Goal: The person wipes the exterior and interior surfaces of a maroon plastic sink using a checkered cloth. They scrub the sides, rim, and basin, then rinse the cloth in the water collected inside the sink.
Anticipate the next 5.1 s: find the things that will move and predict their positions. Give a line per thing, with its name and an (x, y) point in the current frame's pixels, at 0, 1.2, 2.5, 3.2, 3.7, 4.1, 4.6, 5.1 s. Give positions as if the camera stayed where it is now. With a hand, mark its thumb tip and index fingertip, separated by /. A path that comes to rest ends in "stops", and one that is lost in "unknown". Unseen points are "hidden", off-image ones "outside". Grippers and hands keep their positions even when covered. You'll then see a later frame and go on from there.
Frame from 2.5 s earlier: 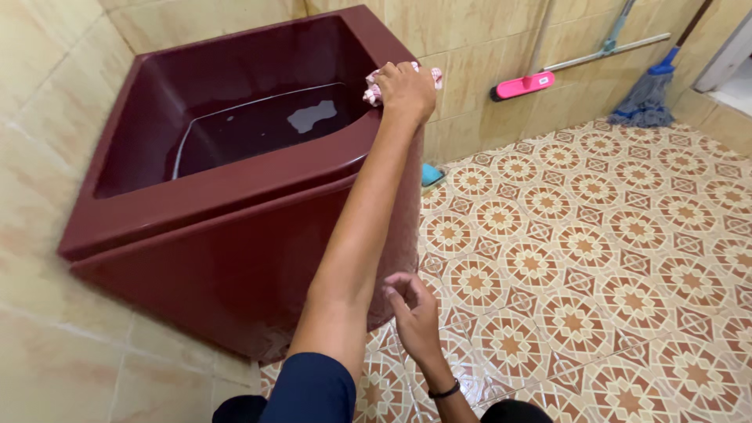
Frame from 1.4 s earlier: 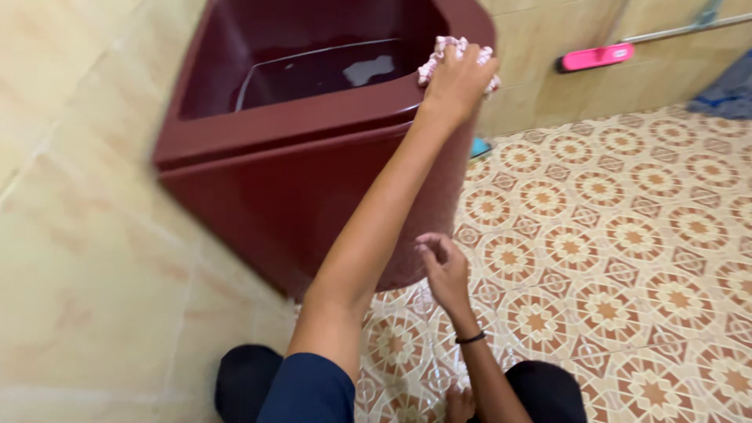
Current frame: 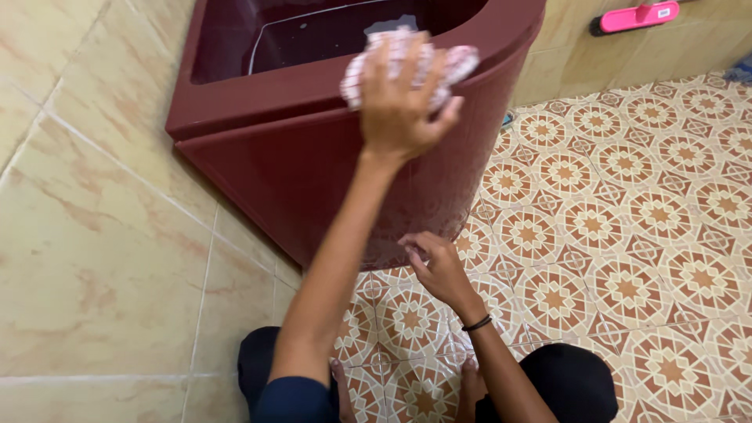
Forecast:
pink and white checkered cloth: (399, 68) (217, 125) (363, 192) (294, 211) (295, 219) (263, 164) (330, 154) (371, 173)
left hand: (453, 96)/(437, 53) (267, 135)/(242, 110) (376, 215)/(390, 200) (329, 212)/(305, 196) (329, 216)/(302, 202) (315, 164)/(281, 143) (380, 179)/(368, 146) (392, 205)/(411, 178)
right hand: (410, 251)/(402, 241) (398, 257)/(392, 251) (403, 258)/(397, 243) (398, 261)/(394, 251) (401, 261)/(396, 251) (400, 259)/(394, 251) (403, 258)/(397, 248) (406, 256)/(402, 248)

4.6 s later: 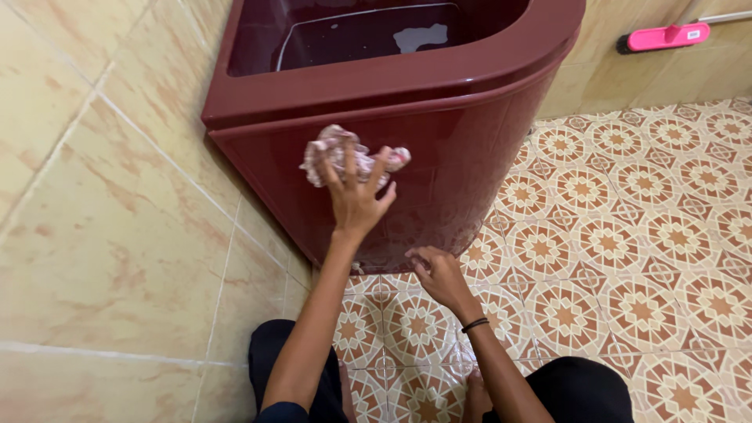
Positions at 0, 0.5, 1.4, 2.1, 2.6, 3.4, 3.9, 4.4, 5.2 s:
pink and white checkered cloth: (347, 159) (385, 178) (423, 166) (446, 118) (439, 175) (439, 195) (471, 162) (508, 139) (419, 144)
left hand: (394, 184)/(384, 151) (405, 210)/(425, 184) (428, 189)/(456, 176) (465, 148)/(481, 130) (437, 195)/(462, 188) (405, 235)/(401, 193) (358, 216)/(346, 185) (349, 210)/(327, 176) (306, 201)/(286, 186)
right hand: (415, 263)/(409, 254) (418, 262)/(414, 254) (422, 262)/(417, 253) (426, 261)/(421, 253) (426, 250)/(422, 240) (419, 210)/(451, 187) (480, 169)/(501, 149) (500, 138)/(549, 129) (396, 163)/(409, 139)

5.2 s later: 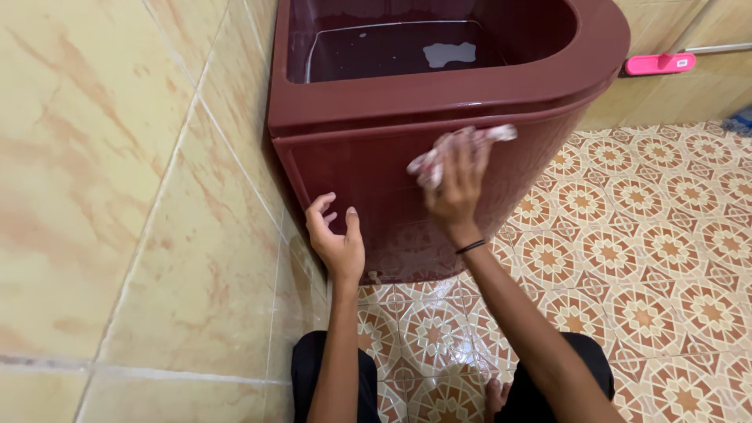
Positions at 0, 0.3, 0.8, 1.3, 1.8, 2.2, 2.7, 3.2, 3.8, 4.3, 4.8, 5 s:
pink and white checkered cloth: (456, 150) (425, 209) (504, 197) (501, 182) (491, 184) (493, 178) (506, 184) (523, 148) (499, 92) (529, 70) (416, 132) (459, 116)
left hand: (351, 209)/(332, 195) (354, 209)/(338, 194) (371, 216)/(360, 201) (397, 230)/(390, 211) (409, 236)/(406, 211) (422, 235)/(420, 204) (501, 239)/(495, 207) (496, 213)/(474, 181) (442, 207)/(426, 179) (392, 119)/(369, 94) (388, 123)/(361, 120) (387, 116)/(362, 115)
right hand: (431, 170)/(447, 146) (430, 220)/(418, 203) (511, 196)/(508, 192) (500, 183)/(533, 168) (491, 184)/(515, 169) (500, 179)/(512, 163) (511, 188)/(524, 165) (503, 171)/(548, 134) (462, 140)/(497, 89) (528, 61)/(536, 60) (400, 156)/(421, 119) (451, 132)/(458, 125)

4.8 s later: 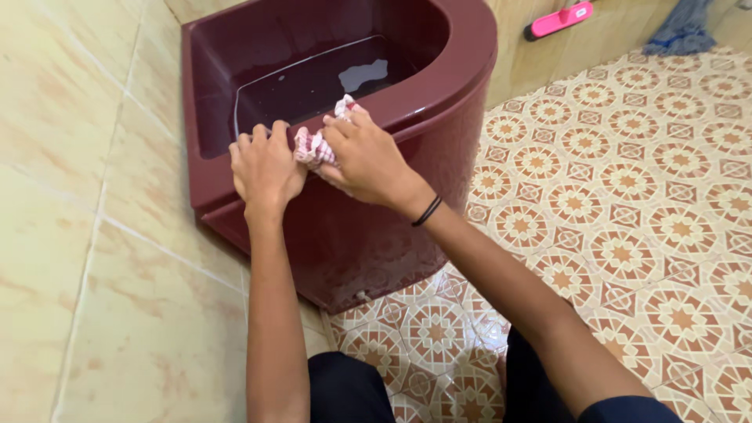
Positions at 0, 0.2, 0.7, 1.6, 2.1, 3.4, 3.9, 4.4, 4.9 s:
pink and white checkered cloth: (325, 135) (373, 108) (446, 74) (489, 34) outside outside outside outside outside
left hand: (305, 131)/(284, 133) (302, 125)/(283, 129) (351, 98)/(332, 98) (437, 51)/(404, 65) (458, 11)/(417, 21) outside/(420, 8) (460, 5)/(408, 11) outside outside
right hand: (314, 162)/(328, 121) (367, 125)/(377, 115) (452, 79)/(452, 52) (488, 37)/(491, 6) outside outside (443, 13)/outside outside outside

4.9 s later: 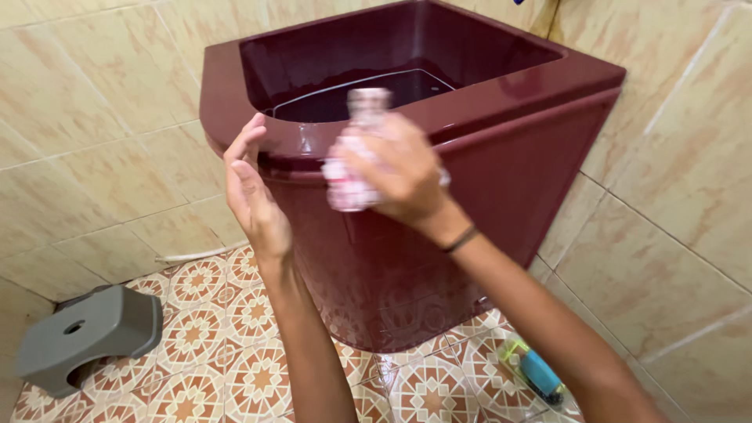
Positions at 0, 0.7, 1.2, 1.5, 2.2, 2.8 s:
pink and white checkered cloth: (367, 159) (319, 133) (259, 216) (392, 228) (424, 246) (542, 148)
left hand: (231, 165)/(263, 130) (130, 174)/(159, 147) (167, 169)/(182, 155) (277, 162)/(267, 146) (348, 165)/(339, 149) (339, 181)/(314, 156)
right hand: (350, 172)/(345, 153) (277, 162)/(289, 136) (253, 239)/(246, 217) (377, 236)/(372, 228) (407, 255)/(402, 235) (508, 140)/(552, 126)

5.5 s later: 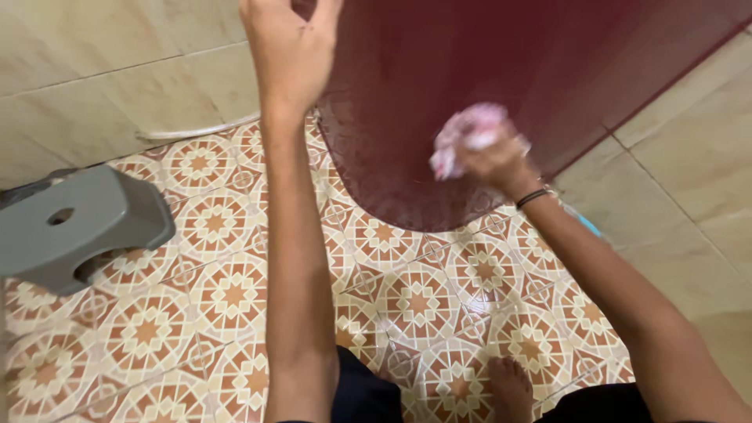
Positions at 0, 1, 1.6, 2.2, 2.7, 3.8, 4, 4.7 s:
pink and white checkered cloth: (472, 139) (413, 147) (388, 136) (493, 78) (350, 59) (357, 81) (375, 1) (457, 69)
right hand: (464, 142)/(458, 143) (408, 166)/(396, 154) (537, 54)/(544, 37) (540, 61)/(563, 18) (531, 72)/(555, 29) (525, 64)/(546, 23) (524, 63)/(543, 22) (539, 64)/(557, 21)

